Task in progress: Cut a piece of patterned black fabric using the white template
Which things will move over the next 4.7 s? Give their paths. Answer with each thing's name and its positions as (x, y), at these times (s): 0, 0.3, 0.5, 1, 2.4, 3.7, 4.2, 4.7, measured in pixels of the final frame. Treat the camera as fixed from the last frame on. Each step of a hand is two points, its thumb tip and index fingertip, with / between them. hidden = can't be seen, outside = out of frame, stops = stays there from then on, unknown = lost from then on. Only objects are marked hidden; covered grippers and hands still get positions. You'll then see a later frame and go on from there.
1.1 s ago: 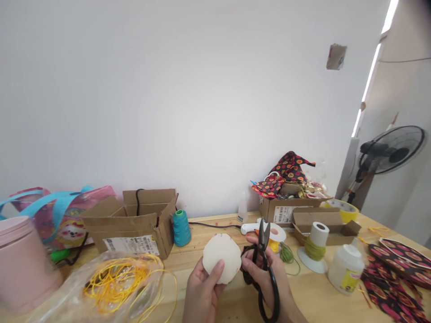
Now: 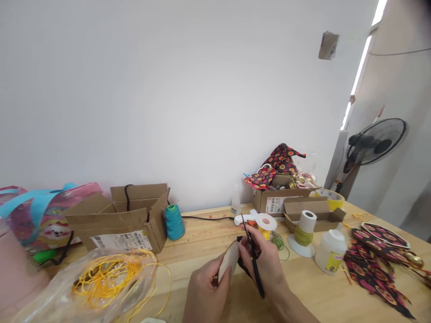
white scalloped template: (229, 262) (222, 256) (219, 254) (227, 263) (226, 278) (224, 266) (220, 266) (219, 260)
black scissors: (253, 256) (260, 250) (257, 249) (250, 253) (257, 251) (260, 248) (260, 251) (303, 289)
left hand: (230, 266)/(233, 249) (226, 259)/(223, 244) (222, 253)/(213, 236) (229, 264)/(224, 246) (213, 246)/(245, 270) (231, 262)/(230, 266) (222, 258)/(221, 252) (219, 258)/(218, 247)
right hand: (241, 244)/(239, 228) (246, 237)/(246, 224) (241, 238)/(244, 227) (243, 245)/(238, 231) (239, 245)/(241, 229) (249, 241)/(246, 230) (245, 243)/(243, 237) (283, 297)/(278, 274)

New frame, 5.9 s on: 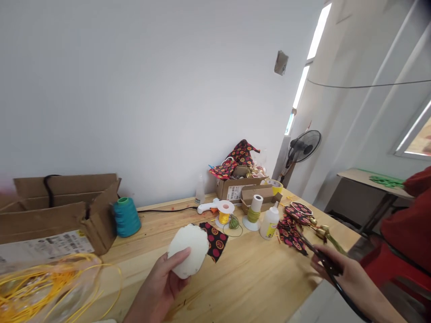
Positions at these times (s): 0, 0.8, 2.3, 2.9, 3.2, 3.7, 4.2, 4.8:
white scalloped template: (188, 250) (188, 260) (168, 278) (167, 282) (167, 282) (165, 281) (164, 287) (165, 286)
black scissors: (330, 268) (221, 254) (212, 263) (211, 266) (212, 265) (211, 265) (214, 260) (211, 264)
left hand: (193, 250)/(192, 242) (196, 257)/(192, 245) (174, 279)/(176, 258) (174, 281)/(176, 260) (173, 281)/(176, 259) (174, 281)/(179, 261) (172, 286)/(176, 264) (172, 284)/(174, 262)
right hand: (312, 263)/(307, 253) (210, 264)/(212, 245) (208, 282)/(206, 257) (206, 290)/(205, 263) (206, 290)/(206, 263) (207, 285)/(206, 262) (205, 275)/(206, 252) (205, 283)/(204, 261)

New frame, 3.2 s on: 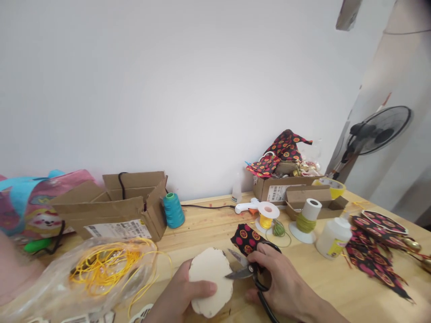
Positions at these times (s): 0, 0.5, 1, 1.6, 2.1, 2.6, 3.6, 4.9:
right hand: (252, 301)/(249, 269) (252, 295)/(249, 268) (249, 282)/(248, 256) (250, 292)/(247, 266) (251, 296)/(248, 269) (251, 298)/(248, 270) (250, 288)/(247, 266) (251, 291)/(247, 268)

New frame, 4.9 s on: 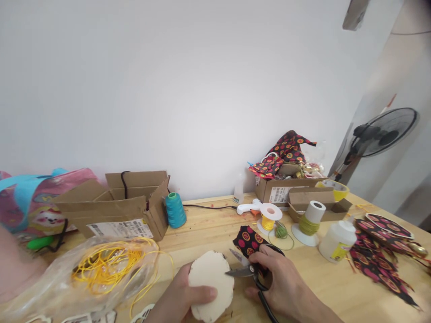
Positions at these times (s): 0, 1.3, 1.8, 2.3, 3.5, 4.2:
white scalloped template: (211, 286) (218, 295) (216, 290) (216, 293) (214, 296) (214, 299)
black scissors: (256, 274) (251, 278) (371, 285) (430, 285) (262, 282) (260, 285)
left hand: (220, 290)/(222, 265) (229, 307)/(229, 276) (225, 294)/(225, 269) (225, 299)/(226, 267) (227, 296)/(223, 267) (229, 299)/(226, 272)
right hand: (253, 294)/(250, 270) (250, 282)/(235, 266) (356, 277)/(335, 255) (391, 266)/(380, 246) (258, 301)/(255, 279) (255, 296)/(254, 280)

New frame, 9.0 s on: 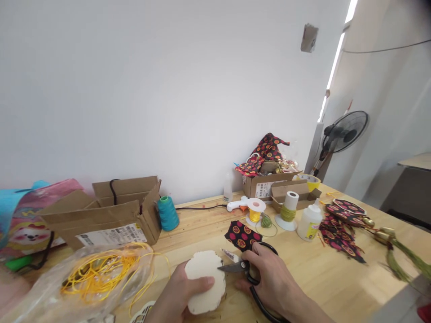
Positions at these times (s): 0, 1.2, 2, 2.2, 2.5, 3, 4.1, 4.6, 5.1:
white scalloped template: (205, 282) (206, 286) (209, 291) (211, 295) (208, 292) (212, 292) (211, 290) stops
black scissors: (249, 271) (249, 271) (249, 271) (251, 266) (249, 271) (256, 268) (245, 261) (244, 259) (248, 251)
left hand: (219, 276)/(218, 261) (218, 282)/(215, 262) (223, 294)/(222, 269) (222, 308)/(225, 279) (222, 296)/(221, 273) (224, 297)/(223, 274) (221, 297)/(223, 276) (217, 294)/(223, 274) (218, 301)/(228, 274)
right hand: (242, 284)/(243, 266) (242, 285)/(243, 267) (244, 283)/(243, 267) (244, 277)/(245, 261) (243, 284)/(243, 265) (247, 272)/(243, 258) (229, 260)/(229, 249) (225, 267)/(228, 253) (230, 250)/(233, 244)

